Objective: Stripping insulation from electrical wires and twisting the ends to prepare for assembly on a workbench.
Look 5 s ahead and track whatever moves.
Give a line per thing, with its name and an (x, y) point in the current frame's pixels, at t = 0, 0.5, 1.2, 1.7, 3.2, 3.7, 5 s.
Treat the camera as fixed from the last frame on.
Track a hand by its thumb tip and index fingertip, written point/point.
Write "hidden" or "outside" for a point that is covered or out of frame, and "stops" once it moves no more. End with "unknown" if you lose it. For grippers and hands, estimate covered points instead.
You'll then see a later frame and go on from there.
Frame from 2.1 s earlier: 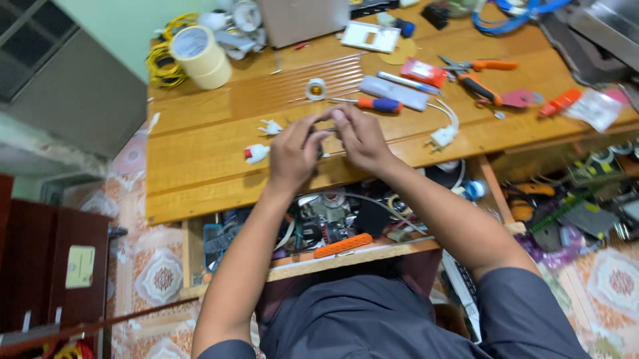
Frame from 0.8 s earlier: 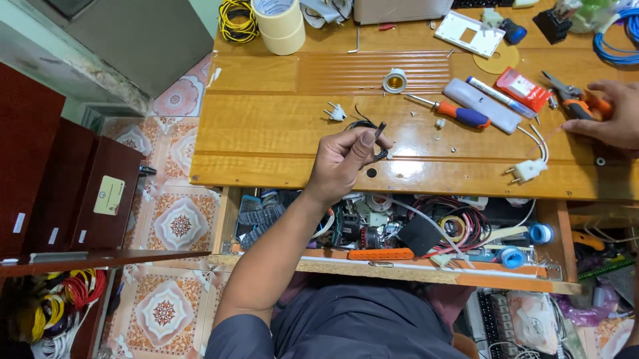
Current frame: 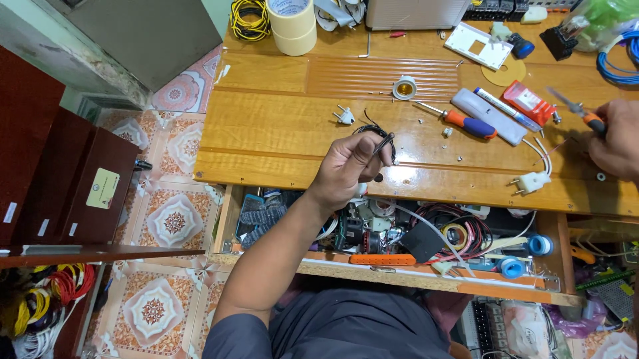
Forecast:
orange-handled snips: (589, 118) (509, 125) (442, 150) (425, 155) (424, 170) (421, 164) (418, 166)
white lamp socket with red switch and flexible wired stem: (381, 146) (386, 136) (358, 153) (323, 164) (312, 161) (296, 153) (300, 157)
left hand: (368, 141)/(389, 164) (378, 145)/(390, 150) (383, 140)/(393, 138) (392, 151)/(399, 156) (394, 153)/(394, 152) (392, 145)/(388, 140) (394, 146)/(396, 138)
right hand: (589, 133)/(597, 116) (494, 148)/(467, 126) (429, 163)/(428, 119) (426, 166)/(418, 132) (409, 193)/(401, 146) (407, 183)/(409, 133) (414, 177)/(410, 135)

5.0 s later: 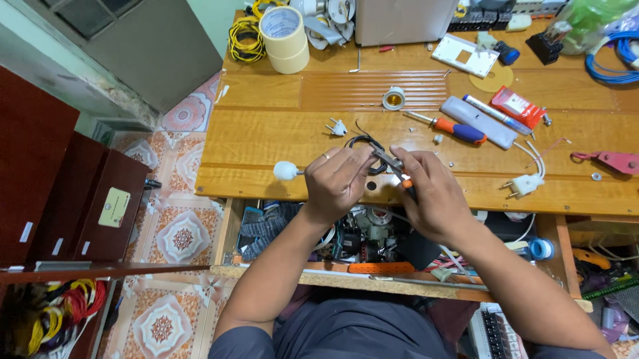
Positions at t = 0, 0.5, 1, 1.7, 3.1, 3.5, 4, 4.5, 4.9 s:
orange-handled snips: (399, 175) (399, 176) (398, 179) (401, 184) (391, 184) (388, 195) (407, 180) (395, 183) (386, 189)
white lamp socket with red switch and flexible wired stem: (286, 171) (283, 179) (289, 171) (332, 125) (273, 129) (275, 127) (320, 143) (281, 161) (283, 178)
left hand: (374, 157)/(376, 149) (374, 157)/(370, 148) (373, 162)/(372, 152) (361, 174)/(371, 168) (368, 155)/(367, 149) (366, 165)/(364, 158) (374, 175)/(383, 176) (370, 158)/(368, 159) (365, 151)/(367, 149)
right hand: (401, 186)/(393, 146) (397, 191)/(394, 157) (396, 201)/(379, 172) (393, 196)/(384, 162) (387, 207)/(371, 180) (388, 222)/(367, 206) (407, 193)/(397, 161) (389, 198)/(381, 167) (374, 209)/(365, 185)

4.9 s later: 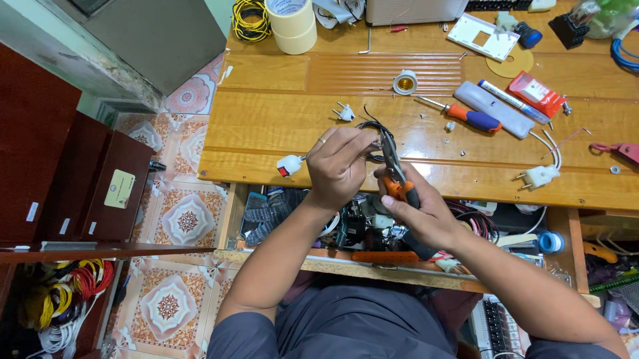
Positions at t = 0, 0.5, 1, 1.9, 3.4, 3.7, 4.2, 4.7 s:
orange-handled snips: (396, 179) (404, 177) (402, 182) (420, 172) (428, 156) (429, 147) (423, 151) (419, 156)
white lamp socket with red switch and flexible wired stem: (290, 166) (311, 148) (314, 128) (299, 108) (301, 149) (288, 143) (287, 145) (276, 141)
left hand: (377, 138)/(379, 137) (379, 141)/(384, 136) (380, 150)/(381, 145) (378, 143)/(379, 136) (378, 152)/(387, 164) (370, 139)/(375, 143) (378, 145)/(383, 145) (372, 152)/(373, 153)
right hand: (383, 200)/(375, 174) (394, 194)/(387, 165) (391, 203)/(379, 178) (415, 189)/(403, 151) (432, 173)/(425, 141) (434, 163)/(430, 134) (431, 163)/(425, 129) (429, 164)/(424, 136)

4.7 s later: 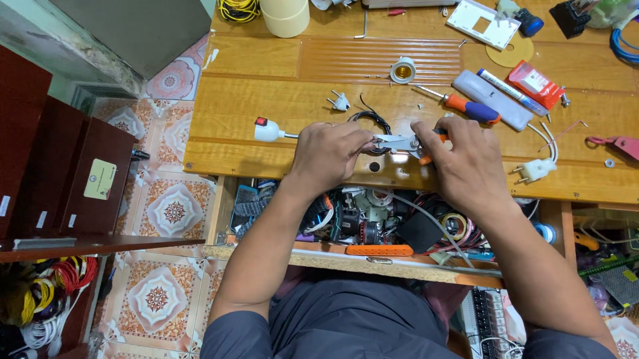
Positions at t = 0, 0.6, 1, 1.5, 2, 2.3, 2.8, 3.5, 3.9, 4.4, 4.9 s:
orange-handled snips: (415, 146) (407, 173) (403, 177) (405, 167) (408, 159) (396, 162) (396, 179) (419, 158) (413, 150) (423, 146) (424, 143)
white lamp socket with red switch and flexible wired stem: (267, 130) (261, 128) (278, 128) (290, 126) (307, 116) (290, 113) (294, 115) (290, 119) (298, 144) (313, 145) (310, 145)
left hand: (368, 141)/(369, 143) (375, 141)/(377, 138) (375, 144)/(377, 142) (377, 137)/(376, 134) (381, 137)/(383, 134) (364, 125)/(366, 122) (362, 126)/(364, 124) (364, 122)/(370, 111) (390, 131)/(398, 116) (386, 129)/(394, 120) (387, 131)/(392, 124)
right hand: (425, 154)/(421, 125) (405, 190)/(390, 190) (403, 195)/(377, 180) (403, 185)/(384, 171) (401, 171)/(390, 154) (392, 179)/(377, 171) (391, 193)/(377, 186) (403, 173)/(397, 137) (401, 171)/(400, 131) (409, 161)/(409, 122) (412, 158)/(409, 121)

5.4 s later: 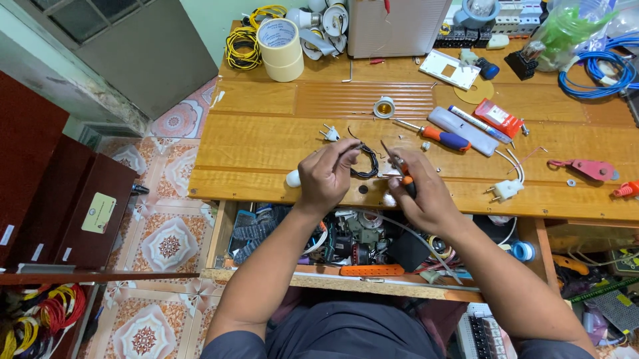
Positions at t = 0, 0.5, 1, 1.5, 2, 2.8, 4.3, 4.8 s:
orange-handled snips: (402, 175) (405, 158) (402, 160) (397, 160) (395, 161) (394, 161) (397, 199) (396, 180)
white lamp socket with red switch and flexible wired stem: (294, 178) (286, 181) (287, 186) (276, 183) (275, 185) (279, 184) (280, 128) (279, 159)
left hand: (358, 148)/(360, 142) (356, 144)/(355, 145) (363, 150)/(363, 151) (358, 152)/(355, 150) (355, 152)/(351, 150) (356, 152)/(352, 148) (365, 167)/(356, 171) (366, 156)/(361, 154)
right hand: (390, 181)/(390, 149) (408, 175)/(406, 137) (408, 176)/(402, 138) (403, 174)/(399, 144) (403, 175)/(399, 145) (402, 175)/(399, 147) (407, 207)/(377, 210) (389, 195)/(378, 193)

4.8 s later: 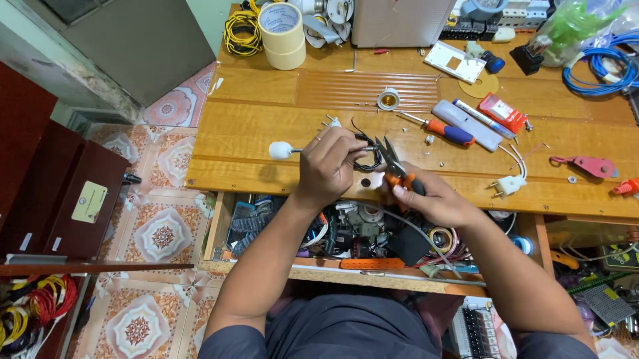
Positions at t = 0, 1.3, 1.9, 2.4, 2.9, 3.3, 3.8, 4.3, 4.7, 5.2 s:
orange-handled snips: (399, 175) (397, 184) (383, 188) (379, 183) (401, 169) (418, 155) (436, 148) (435, 177) (429, 177) (425, 177)
white lamp socket with red switch and flexible wired stem: (281, 151) (271, 113) (277, 114) (282, 120) (272, 131) (246, 160) (335, 226) (350, 238) (392, 180) (332, 226)
left hand: (371, 150)/(365, 147) (362, 147)/(355, 154) (360, 149)/(351, 160) (360, 142)/(351, 154) (354, 130)/(351, 126) (318, 122)/(325, 115) (372, 137)/(371, 115) (394, 162)/(397, 149) (410, 176)/(414, 167) (409, 176)/(416, 169)
right hand: (392, 189)/(381, 188) (389, 199)/(376, 178) (376, 210)/(358, 186) (378, 216)/(360, 177) (388, 190)/(389, 169) (403, 181)/(397, 148) (424, 171)/(413, 139) (426, 192)/(427, 145) (428, 193)/(428, 151) (423, 196)/(427, 152)

